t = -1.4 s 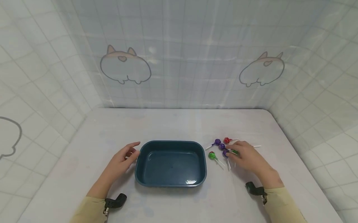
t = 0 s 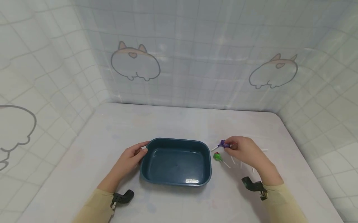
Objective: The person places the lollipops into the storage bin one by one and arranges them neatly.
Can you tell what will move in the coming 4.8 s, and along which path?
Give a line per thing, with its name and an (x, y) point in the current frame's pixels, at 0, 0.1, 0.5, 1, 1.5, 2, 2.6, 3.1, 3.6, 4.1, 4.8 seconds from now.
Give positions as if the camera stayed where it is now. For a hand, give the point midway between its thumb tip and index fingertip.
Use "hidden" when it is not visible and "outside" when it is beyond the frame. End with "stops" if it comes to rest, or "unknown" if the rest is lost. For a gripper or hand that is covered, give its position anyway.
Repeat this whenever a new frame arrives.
purple lollipop: (230, 153) (228, 151) (212, 144) (192, 147) (178, 145) (162, 149) (156, 157) (155, 159) (154, 160) stops
right hand: (221, 148) (218, 146) (204, 144) (185, 147) (171, 144) (154, 150) (150, 158) (149, 162) (147, 163) (146, 163) (161, 146)

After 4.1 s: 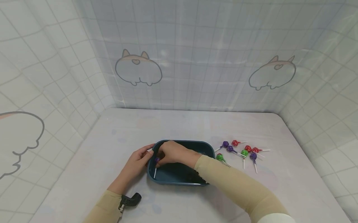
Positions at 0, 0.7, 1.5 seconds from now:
right hand: (151, 164) (164, 147) (196, 133)

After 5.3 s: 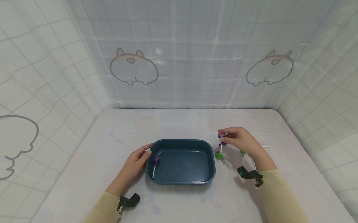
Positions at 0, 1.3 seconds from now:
purple lollipop: (222, 138) (190, 139)
right hand: (215, 137) (185, 139)

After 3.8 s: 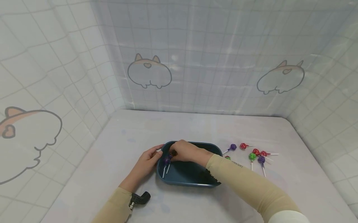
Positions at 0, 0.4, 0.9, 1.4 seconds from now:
right hand: (164, 160) (167, 157) (174, 147) (192, 137)

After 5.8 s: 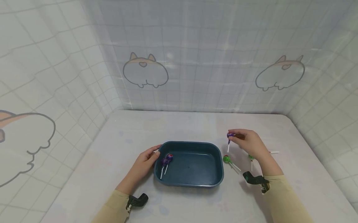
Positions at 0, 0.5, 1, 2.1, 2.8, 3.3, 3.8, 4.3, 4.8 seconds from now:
purple lollipop: (230, 137) (218, 138) (202, 140) (172, 157) (171, 164) stops
right hand: (225, 136) (214, 137) (197, 140) (168, 157) (166, 165) (165, 166) (166, 164) (168, 153) (181, 142)

